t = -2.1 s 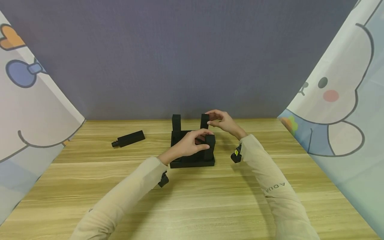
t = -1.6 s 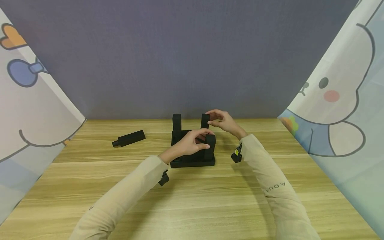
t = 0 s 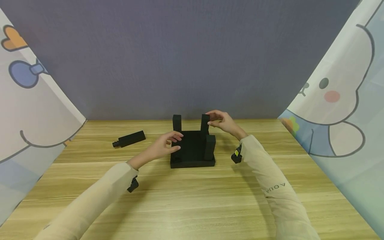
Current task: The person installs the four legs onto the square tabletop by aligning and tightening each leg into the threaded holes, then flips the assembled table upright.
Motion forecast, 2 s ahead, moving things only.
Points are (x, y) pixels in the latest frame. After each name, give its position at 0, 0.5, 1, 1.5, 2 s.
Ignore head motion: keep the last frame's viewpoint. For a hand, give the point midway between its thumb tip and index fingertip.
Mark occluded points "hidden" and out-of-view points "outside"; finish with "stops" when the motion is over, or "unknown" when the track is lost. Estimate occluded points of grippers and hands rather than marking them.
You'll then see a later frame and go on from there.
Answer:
left hand: (180, 143) (163, 143) (153, 140) (145, 136) (138, 133)

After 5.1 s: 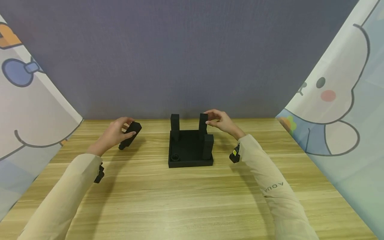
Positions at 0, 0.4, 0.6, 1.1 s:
black square table leg: (130, 135) (137, 136) (140, 136) (145, 135)
left hand: (130, 127) (135, 128) (138, 129) (143, 128)

